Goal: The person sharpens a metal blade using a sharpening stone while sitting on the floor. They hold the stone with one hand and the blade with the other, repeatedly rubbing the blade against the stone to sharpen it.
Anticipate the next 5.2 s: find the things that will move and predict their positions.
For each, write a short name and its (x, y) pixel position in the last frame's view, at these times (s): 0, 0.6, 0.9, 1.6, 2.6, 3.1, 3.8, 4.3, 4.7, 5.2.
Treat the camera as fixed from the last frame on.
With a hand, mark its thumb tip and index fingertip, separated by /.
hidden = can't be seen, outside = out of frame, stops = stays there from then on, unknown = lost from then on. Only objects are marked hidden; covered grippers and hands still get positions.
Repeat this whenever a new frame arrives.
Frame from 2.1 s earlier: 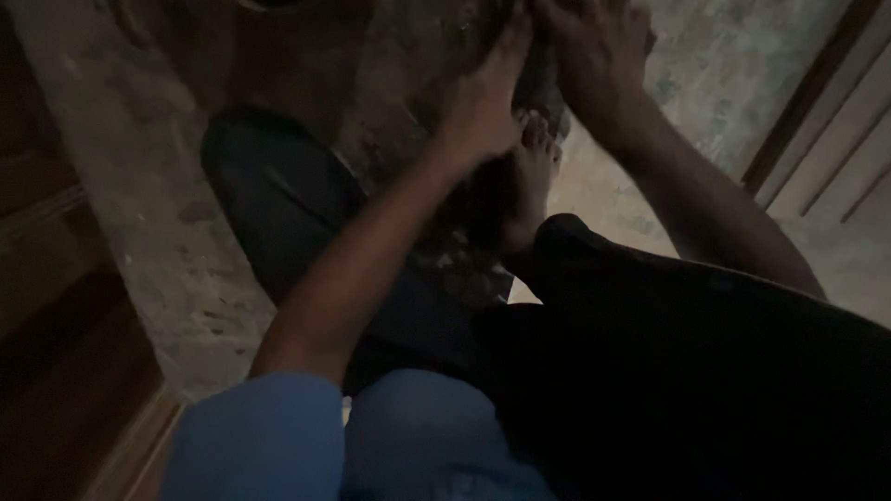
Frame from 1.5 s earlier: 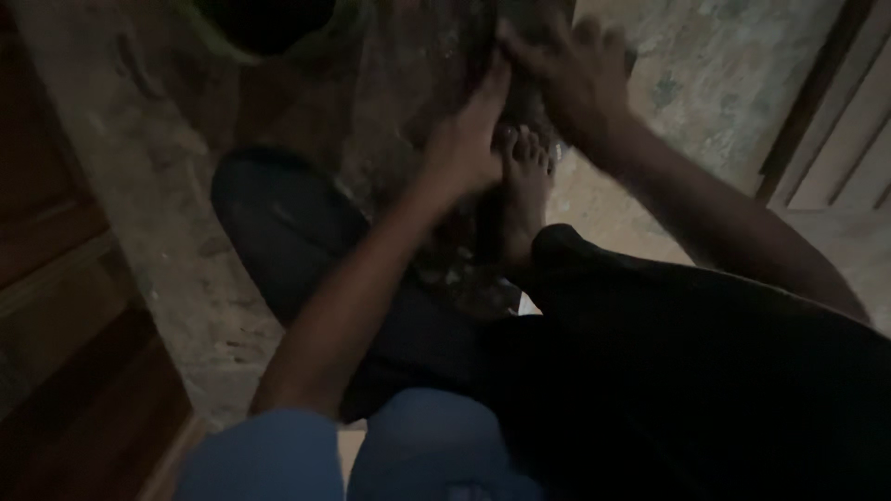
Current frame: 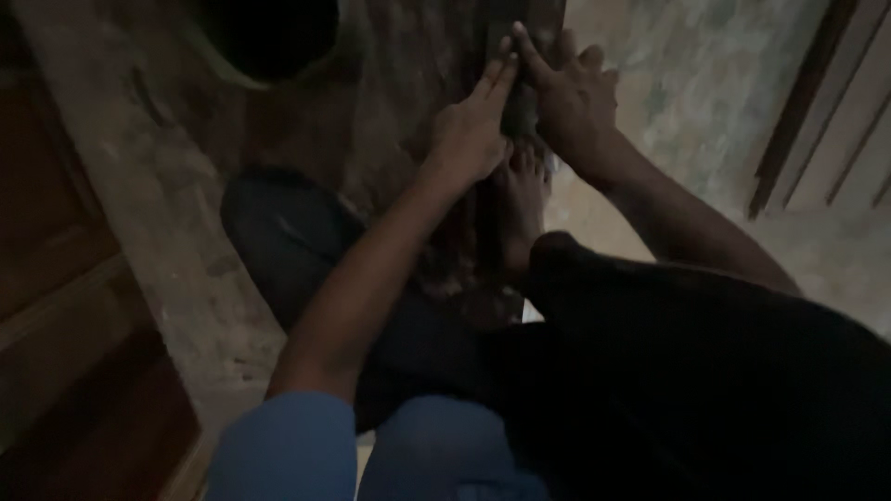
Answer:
flat dark metal blade: (557, 63) (551, 93) (548, 69) (555, 99) (556, 46) (558, 68) (563, 37) (552, 41) (550, 57) (551, 92)
left hand: (499, 148)/(509, 63) (473, 152)/(500, 85) (490, 150)/(505, 67) (464, 160)/(500, 98) (487, 150)/(492, 68) (486, 165)/(493, 95) (500, 151)/(493, 69) (493, 151)/(497, 70) (491, 150)/(498, 77) (487, 163)/(499, 93)
right hand: (540, 111)/(516, 41) (529, 127)/(514, 57) (542, 124)/(517, 44) (530, 126)/(516, 64) (531, 88)/(502, 43) (540, 96)/(504, 56) (545, 65)/(514, 30) (530, 84)/(508, 19) (534, 115)/(523, 38) (531, 126)/(524, 65)

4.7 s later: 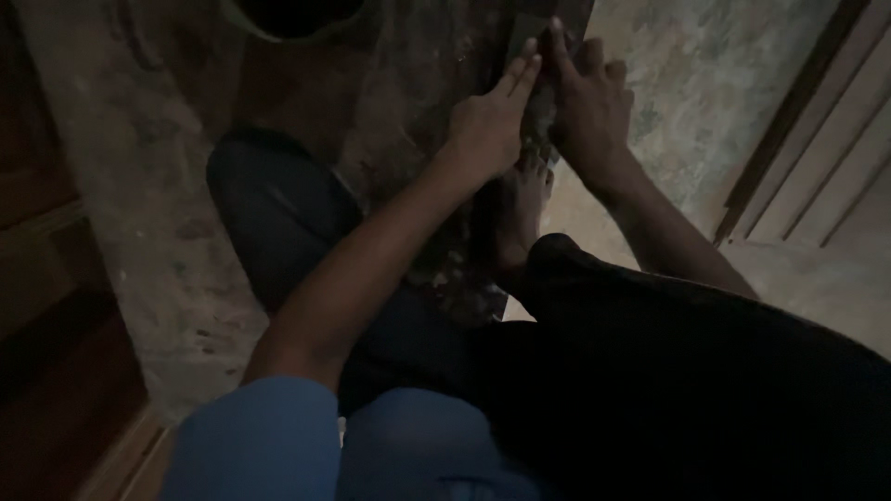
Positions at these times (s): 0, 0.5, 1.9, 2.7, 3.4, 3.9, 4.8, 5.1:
flat dark metal blade: (576, 58) (571, 94) (551, 96) (559, 77) (554, 110) (571, 57) (571, 44) (563, 53)
left hand: (503, 144)/(522, 70) (496, 156)/(521, 86) (491, 171)/(530, 121) (532, 168)/(539, 80) (541, 175)/(542, 83) (530, 165)/(540, 82) (534, 158)/(541, 64) (524, 163)/(533, 86)
right hand: (549, 115)/(554, 35) (545, 126)/(549, 62) (548, 115)/(542, 59) (540, 96)/(543, 58) (541, 116)/(541, 73) (541, 88)/(553, 54) (541, 81)/(560, 39) (540, 87)/(549, 50)

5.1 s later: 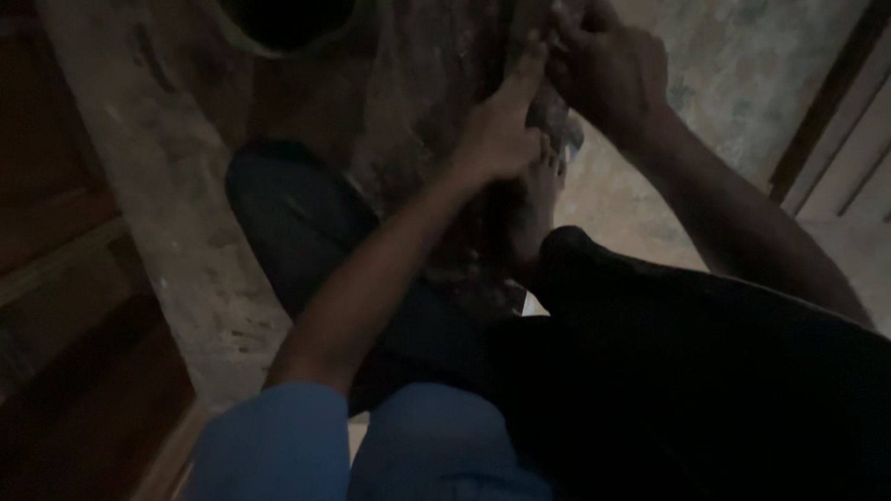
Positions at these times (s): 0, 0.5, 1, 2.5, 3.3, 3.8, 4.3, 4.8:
flat dark metal blade: (565, 28) (565, 8) (564, 66) (585, 33) (582, 43) (576, 80) (567, 83) (575, 29)
left hand: (530, 148)/(536, 66) (530, 144)/(532, 50) (554, 159)/(537, 51) (571, 166)/(562, 56) (572, 158)/(561, 56) (569, 171)/(560, 70) (557, 163)/(548, 67) (560, 157)/(551, 61)
right hand: (542, 67)/(549, 26) (546, 57)/(554, 10) (541, 94)/(537, 42) (575, 69)/(576, 25) (579, 77)/(575, 29) (566, 96)/(552, 47) (569, 88)/(546, 55) (555, 73)/(553, 29)

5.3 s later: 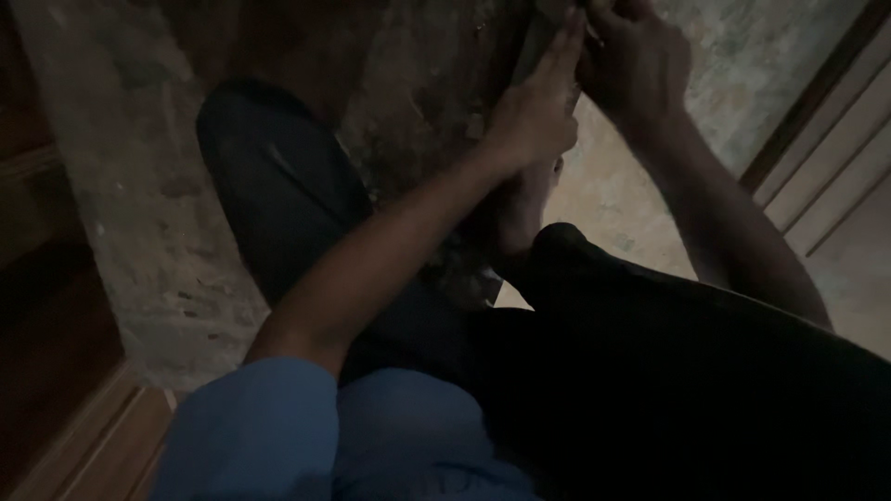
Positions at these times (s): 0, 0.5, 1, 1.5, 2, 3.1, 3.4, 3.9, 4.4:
flat dark metal blade: (593, 19) (606, 33) (585, 86) (590, 41) (593, 88) (610, 69) (630, 13) (622, 75) (600, 60)
left hand: (559, 139)/(566, 44) (571, 138)/(590, 33) (555, 164)/(572, 98) (513, 129)/(543, 72) (516, 140)/(548, 71) (518, 124)/(558, 33) (536, 108)/(560, 11) (517, 128)/(558, 45) (510, 111)/(549, 23)
right hand: (573, 52)/(580, 24) (587, 57)/outside (580, 100)/(569, 76) (583, 69)/(592, 18) (576, 91)/(567, 31) (576, 68)/(563, 1) (581, 53)/outside (571, 80)/(564, 4) (553, 100)/(557, 10)

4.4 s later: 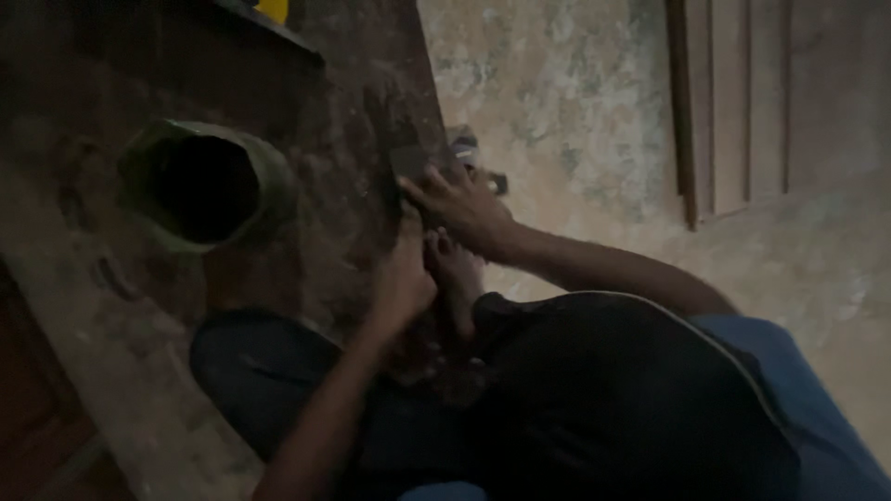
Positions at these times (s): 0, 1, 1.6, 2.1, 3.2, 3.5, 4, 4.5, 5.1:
flat dark metal blade: (457, 185) (449, 159) (463, 191) (452, 166) (474, 198) (468, 183) (473, 205) (475, 191) (477, 178)
left hand: (418, 250)/(407, 187) (426, 250)/(404, 190) (417, 267)/(413, 206) (416, 241)/(395, 175) (419, 268)/(422, 200) (438, 247)/(420, 185) (425, 269)/(425, 201) (439, 258)/(430, 195) (445, 255)/(435, 193)
right hand: (446, 223)/(407, 176) (434, 191)/(402, 151) (440, 216)/(399, 175) (428, 214)/(395, 164) (453, 212)/(424, 164) (454, 217)/(428, 159) (459, 226)/(425, 175) (453, 207)/(422, 171) (473, 202)/(436, 163)

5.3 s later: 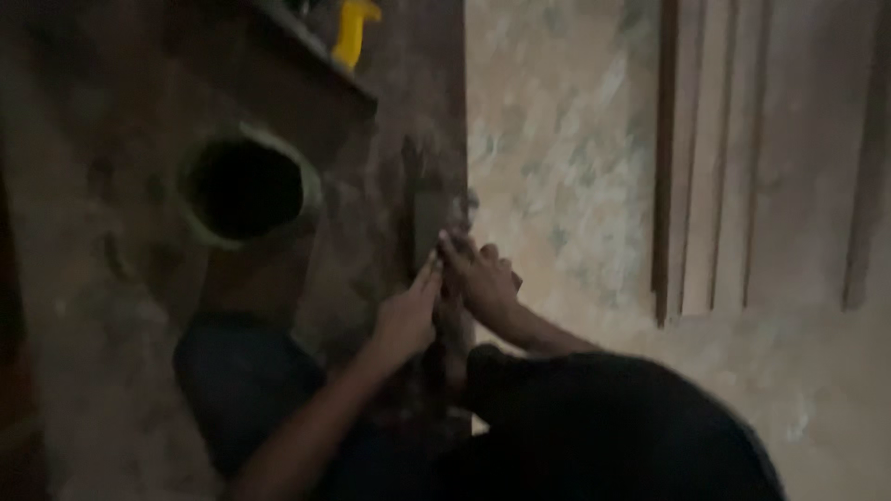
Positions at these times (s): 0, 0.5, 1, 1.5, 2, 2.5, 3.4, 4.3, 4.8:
flat dark metal blade: (480, 262) (483, 233) (480, 222) (479, 218) (469, 215) (480, 237) (475, 242) (467, 243) (447, 229)
left hand: (426, 308)/(438, 248) (425, 279)/(440, 221) (431, 279)/(436, 219) (426, 277)/(436, 218) (428, 280)/(434, 222) (433, 286)/(436, 224) (424, 293)/(427, 234) (408, 323)/(418, 263) (420, 296)/(435, 245)
right hand: (462, 270)/(439, 216) (457, 256)/(450, 196) (467, 253)/(450, 199) (466, 246)/(449, 191) (463, 239)/(442, 193) (469, 239)/(436, 204) (458, 244)/(431, 207) (454, 266)/(423, 237) (464, 239)/(437, 199)

